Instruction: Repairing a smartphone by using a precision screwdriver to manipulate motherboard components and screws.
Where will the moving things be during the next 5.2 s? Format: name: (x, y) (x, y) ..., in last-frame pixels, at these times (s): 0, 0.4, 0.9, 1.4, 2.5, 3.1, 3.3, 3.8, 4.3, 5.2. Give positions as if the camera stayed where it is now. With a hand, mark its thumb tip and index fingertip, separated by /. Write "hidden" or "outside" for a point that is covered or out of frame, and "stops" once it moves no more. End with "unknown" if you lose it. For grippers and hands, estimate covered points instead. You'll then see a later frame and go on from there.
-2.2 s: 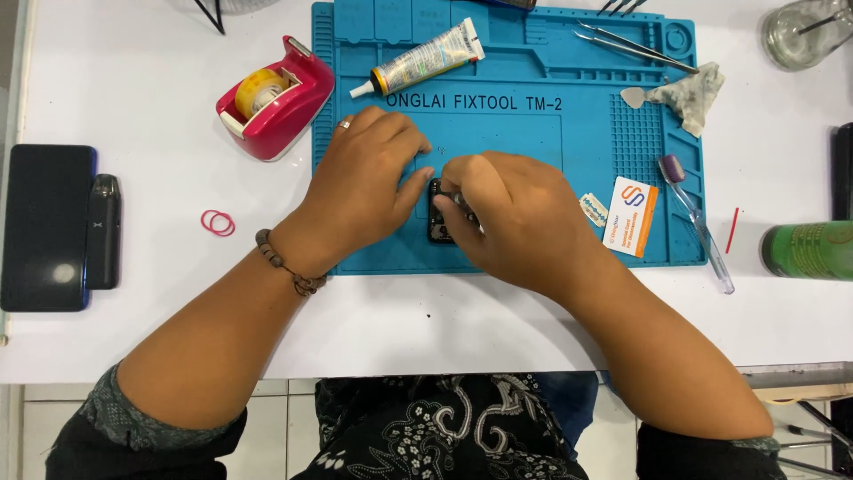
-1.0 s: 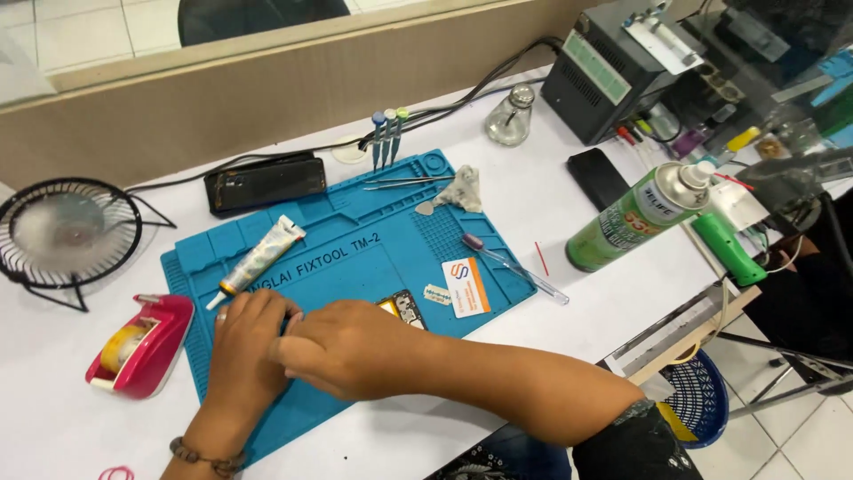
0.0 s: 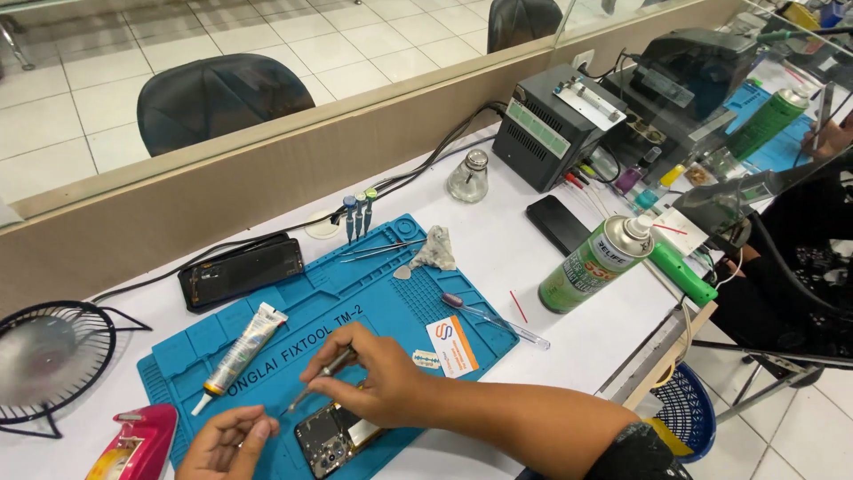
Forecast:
silver precision screwdriver: (321, 377) (321, 381) (324, 382) (318, 397) (325, 395) (333, 386) (332, 390) (329, 389) (323, 417) hidden
left hand: (269, 427)/(265, 410) (277, 434)/(265, 411) (272, 433)/(258, 413) (275, 432)/(256, 414) (280, 440)/(262, 419) (285, 440)/(274, 426) (290, 441)/(277, 423) (287, 441)/(273, 420) (273, 451)/(273, 418) outside/(295, 412)
right hand: (316, 386)/(321, 359) (317, 389)/(325, 362) (319, 393)/(329, 363) (319, 409)/(335, 378) (323, 399)/(339, 373) (323, 400)/(337, 373) (326, 403)/(335, 373) (322, 399)/(331, 371) (319, 417)/(310, 403) outside/(290, 474)

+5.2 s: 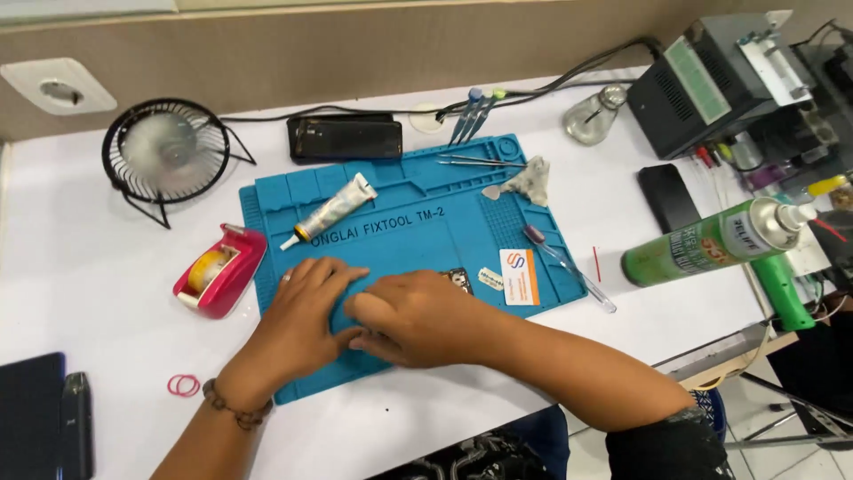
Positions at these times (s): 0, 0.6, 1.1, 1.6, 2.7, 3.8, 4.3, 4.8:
right hand: (354, 335)/(368, 321) (351, 331)/(385, 328) (365, 329)/(369, 326) (355, 333)/(378, 326) (361, 326)/(371, 328) (362, 335)/(375, 324) (367, 334)/(369, 329) (368, 324)/(379, 327)

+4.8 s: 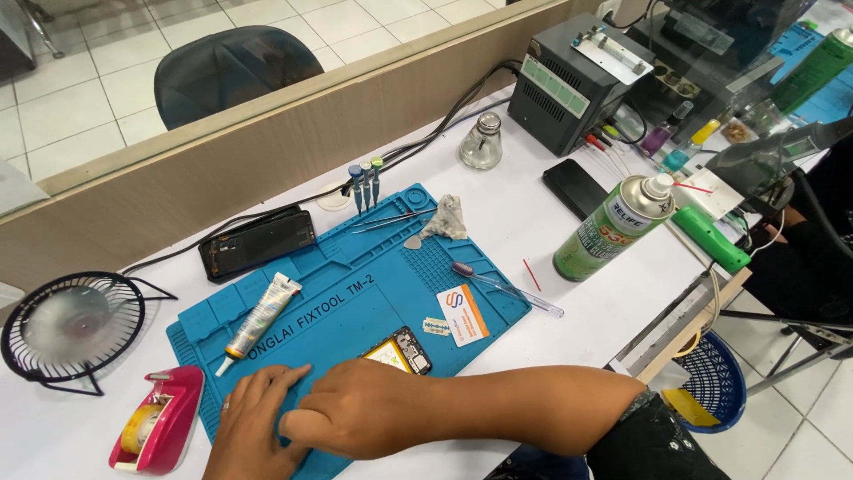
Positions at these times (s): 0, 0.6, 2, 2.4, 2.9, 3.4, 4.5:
silver precision screwdriver: hidden hidden (335, 309) (319, 324) (317, 332) (312, 343) (317, 339)
left hand: (315, 430)/(309, 368) (317, 434)/(308, 370) (308, 422)/(297, 374) (283, 401)/(276, 381) (295, 394)/(290, 380) (281, 381)/(280, 389) (277, 383)/(280, 388)
right hand: (303, 429)/(313, 429) (296, 451)/(314, 429) (326, 317)/(335, 299) (318, 324)/(322, 309) (315, 333)/(319, 319) (312, 343)/(320, 327) (316, 342)/(325, 321)

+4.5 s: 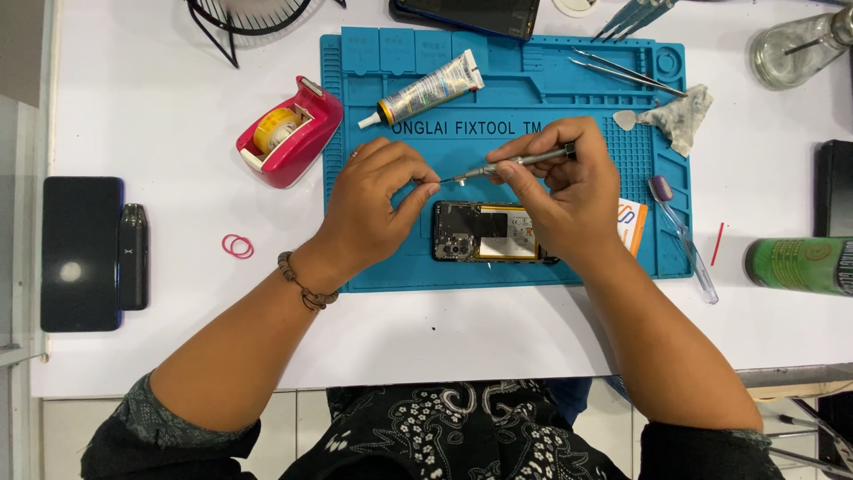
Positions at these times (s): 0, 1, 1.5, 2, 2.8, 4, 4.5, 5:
silver precision screwdriver: (513, 163) (500, 177) (486, 235) (472, 245) hidden hidden hidden hidden
left hand: (436, 177)/(436, 185) (440, 179)/(436, 189) (433, 176)/(419, 189) stops
right hand: (509, 164)/(538, 149) (488, 174)/(516, 167) (475, 234)/(483, 227) (467, 242)/(465, 241) (440, 256)/(442, 248) (431, 254)/(430, 219) (428, 282)/(428, 247) (432, 268)/(430, 226)

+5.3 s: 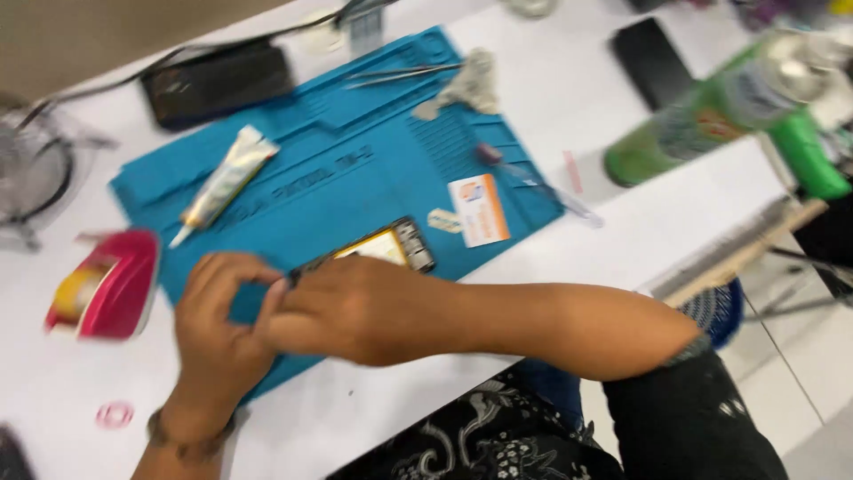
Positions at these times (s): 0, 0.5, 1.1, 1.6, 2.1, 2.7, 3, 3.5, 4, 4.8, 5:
silver precision screwdriver: hidden (308, 226) (306, 230) (308, 220) (302, 231) (311, 215) (386, 152) (430, 151) (428, 146) (434, 149) (470, 164)
left hand: (277, 277)/(274, 284) (257, 279)/(259, 275) (249, 278)/(251, 277) (249, 277)/(248, 274) (240, 275)/(243, 273) (271, 282)/(240, 247) (337, 315)/(294, 236) (339, 302)/(313, 246) (338, 300)/(311, 252) (334, 304)/(300, 246) (337, 314)/(289, 244)
right hand: (299, 322)/(270, 326) (301, 231)/(325, 198) (300, 239)/(322, 203) (302, 231)/(323, 200) (300, 239)/(327, 213) (299, 225)/(322, 195) (365, 156)/(383, 129) (411, 152)/(420, 135) (416, 147)/(421, 122) (427, 146)/(426, 117) (463, 141)/(462, 157)

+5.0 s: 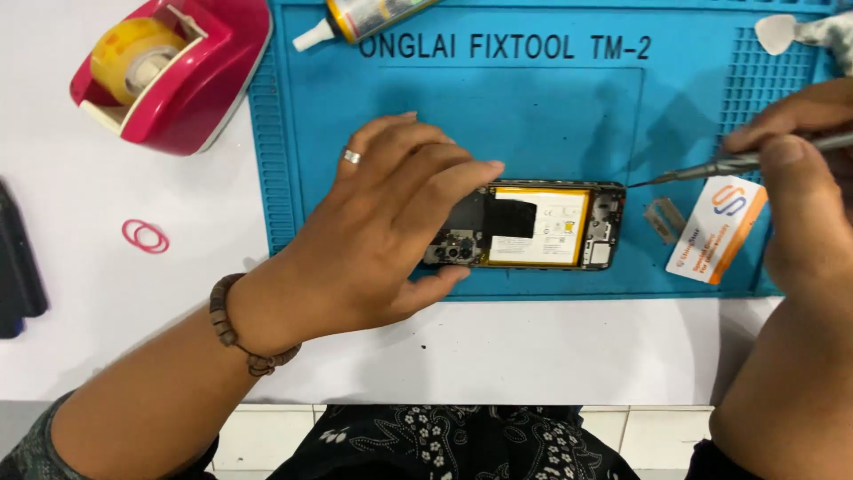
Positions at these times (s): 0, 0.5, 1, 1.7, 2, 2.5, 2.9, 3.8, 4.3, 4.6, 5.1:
silver precision screwdriver: (753, 160) (744, 179) (746, 183) (744, 184) (739, 185) (726, 165) (628, 222) (557, 179) (536, 186) (524, 199) (556, 183)
left hand: (472, 269)/(491, 170) (376, 189)/(388, 191) (390, 228)/(397, 188) (399, 247)/(400, 181) (405, 260)/(401, 181) (429, 221)/(423, 167) (466, 256)/(448, 224) (354, 141)/(344, 184) (331, 134)/(350, 141) (348, 144)/(372, 133) (432, 201)/(437, 182)
right hand: (779, 122)/(747, 141) (786, 150)/(760, 156) (786, 155)/(760, 164) (781, 145)/(761, 160) (767, 149)/(755, 161) (746, 140)/(715, 138) (617, 199)/(714, 200) (522, 155)/(575, 150) (502, 179)/(539, 175) (456, 193)/(530, 178) (511, 155)/(579, 158)

